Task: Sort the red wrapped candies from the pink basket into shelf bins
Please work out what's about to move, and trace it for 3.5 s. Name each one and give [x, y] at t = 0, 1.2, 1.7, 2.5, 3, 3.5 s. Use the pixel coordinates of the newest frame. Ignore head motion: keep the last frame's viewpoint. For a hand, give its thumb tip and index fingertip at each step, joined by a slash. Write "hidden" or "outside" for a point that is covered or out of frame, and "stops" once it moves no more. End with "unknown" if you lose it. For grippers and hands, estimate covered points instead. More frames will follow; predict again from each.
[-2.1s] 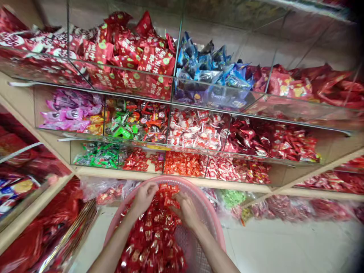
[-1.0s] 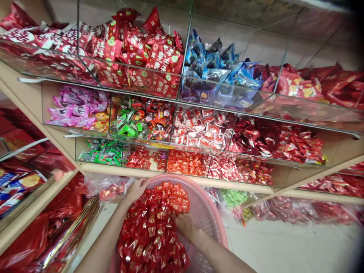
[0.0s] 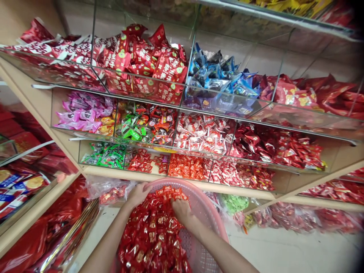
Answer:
handful of red wrapped candies: [177, 203] hidden [188, 169] [189, 170] hidden hidden

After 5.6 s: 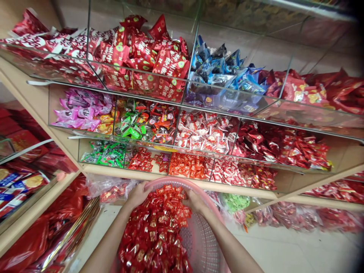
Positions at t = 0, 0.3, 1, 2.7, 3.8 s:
handful of red wrapped candies: [185, 196] [182, 194] [175, 169] hidden hidden
handful of red wrapped candies: hidden hidden hidden [173, 196] [188, 168]
right hand: [185, 201]/[184, 195] [181, 201]/[180, 196] [173, 172]/[172, 167] [171, 201]/[170, 191] [187, 167]/[186, 171]

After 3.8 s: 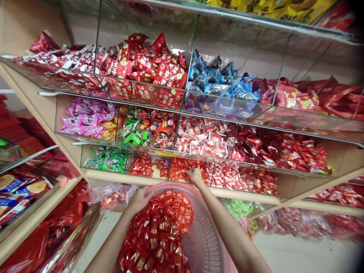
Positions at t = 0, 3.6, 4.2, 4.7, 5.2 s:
right hand: [188, 172]/[187, 176] [187, 175]/[187, 173] [183, 178]/[185, 174] [197, 229]/[195, 226] [194, 224]/[191, 225]

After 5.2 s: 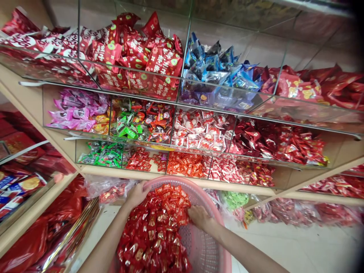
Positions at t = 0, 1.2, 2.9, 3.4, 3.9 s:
handful of red wrapped candies: [189, 214] [199, 165] hidden hidden hidden
handful of red wrapped candies: hidden hidden hidden [193, 190] [199, 167]
right hand: [191, 216]/[188, 216] [197, 166]/[196, 167] unknown

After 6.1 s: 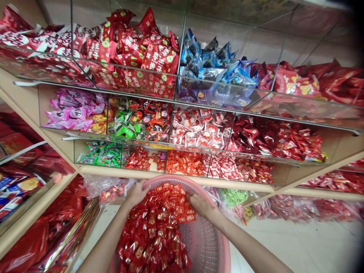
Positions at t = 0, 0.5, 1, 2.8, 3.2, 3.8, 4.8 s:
handful of red wrapped candies: [190, 198] [190, 181] [192, 166] hidden hidden hidden hidden
left hand: [149, 186]/[149, 183] [149, 186]/[149, 183] [149, 186]/[149, 183] [150, 186]/[149, 183] [151, 182]/[152, 181] [167, 188]/[169, 191] [171, 187]/[172, 193]
right hand: [194, 200]/[185, 198] [191, 185]/[188, 185] [185, 170]/[190, 166] [181, 185]/[186, 187] [180, 185]/[181, 188] [177, 185]/[176, 188] [177, 197]/[171, 187]

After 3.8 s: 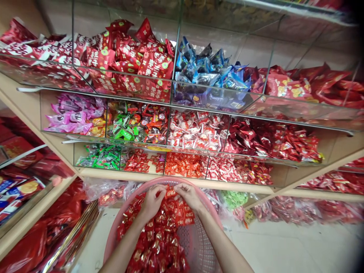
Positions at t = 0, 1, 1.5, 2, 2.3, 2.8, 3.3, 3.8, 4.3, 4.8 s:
small red wrapped candies: [170, 192] [172, 193] [197, 198] [193, 197] [192, 197] [196, 168] [197, 161] hidden hidden hidden
left hand: [165, 190]/[167, 193] [169, 189]/[171, 195] [148, 178]/[149, 177] [143, 183]/[144, 184] [145, 184]/[146, 185] stops
right hand: [176, 187]/[175, 190] [175, 200]/[169, 189] [195, 202]/[194, 200] [194, 200]/[191, 199] [193, 199]/[190, 198] [194, 172]/[194, 171] [195, 166]/[193, 164] [190, 172]/[190, 170] [189, 199]/[188, 200] [187, 196]/[184, 197]

